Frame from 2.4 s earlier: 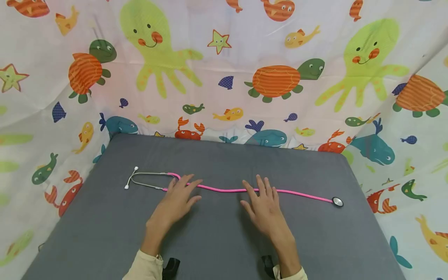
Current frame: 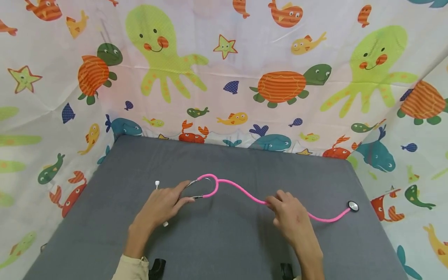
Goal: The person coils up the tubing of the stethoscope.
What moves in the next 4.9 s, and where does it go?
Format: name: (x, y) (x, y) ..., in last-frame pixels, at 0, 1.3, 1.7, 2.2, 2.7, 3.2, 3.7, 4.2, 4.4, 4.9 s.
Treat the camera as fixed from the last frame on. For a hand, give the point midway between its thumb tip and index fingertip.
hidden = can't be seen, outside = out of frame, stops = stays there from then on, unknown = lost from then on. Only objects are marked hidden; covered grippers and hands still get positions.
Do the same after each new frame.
pink stethoscope: (249, 194) (232, 208) (235, 210) (235, 210) (234, 210) (234, 208) (233, 210) (228, 204) (227, 201) (224, 198)
left hand: (195, 193) (227, 211) (229, 220) (227, 225) (232, 221) (236, 211) (232, 209) (225, 199) (222, 196) (219, 194)
right hand: (267, 206) (228, 211) (230, 208) (239, 205) (239, 198) (243, 200) (254, 206) (253, 216) (252, 218) (249, 220)

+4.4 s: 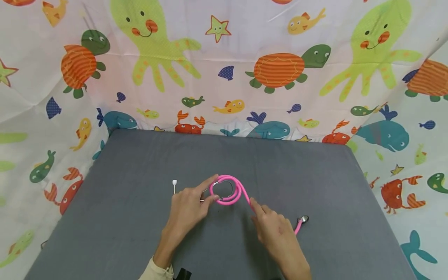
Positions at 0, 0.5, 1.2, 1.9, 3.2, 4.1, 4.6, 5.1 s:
pink stethoscope: (225, 191) (223, 189) (229, 198) (233, 216) (232, 202) (233, 192) (230, 193) (231, 196)
left hand: (220, 186) (218, 184) (228, 198) (231, 210) (224, 195) (224, 187) (225, 192) (225, 194)
right hand: (252, 208) (249, 209) (238, 217) (232, 214) (246, 205) (218, 221) (236, 198) (237, 194)

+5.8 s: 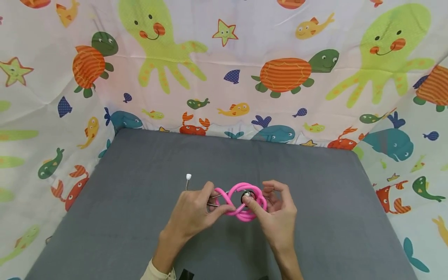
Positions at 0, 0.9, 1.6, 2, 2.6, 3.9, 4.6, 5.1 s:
pink stethoscope: (236, 202) (236, 200) (236, 202) (235, 202) (235, 205) (238, 213) (239, 207) (238, 205)
left hand: (226, 205) (224, 205) (229, 206) (228, 207) (227, 206) (234, 215) (234, 212) (234, 210)
right hand: (256, 190) (253, 191) (253, 192) (254, 192) (247, 197) (256, 195) (251, 198) (251, 194)

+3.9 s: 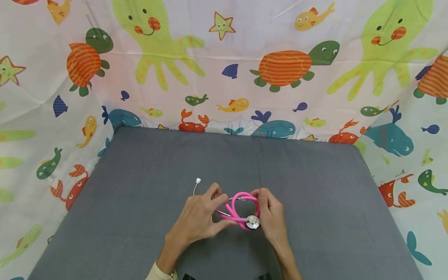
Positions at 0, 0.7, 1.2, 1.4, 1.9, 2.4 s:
right hand: (256, 193) (251, 195) (251, 191) (249, 193) (250, 197) (245, 200)

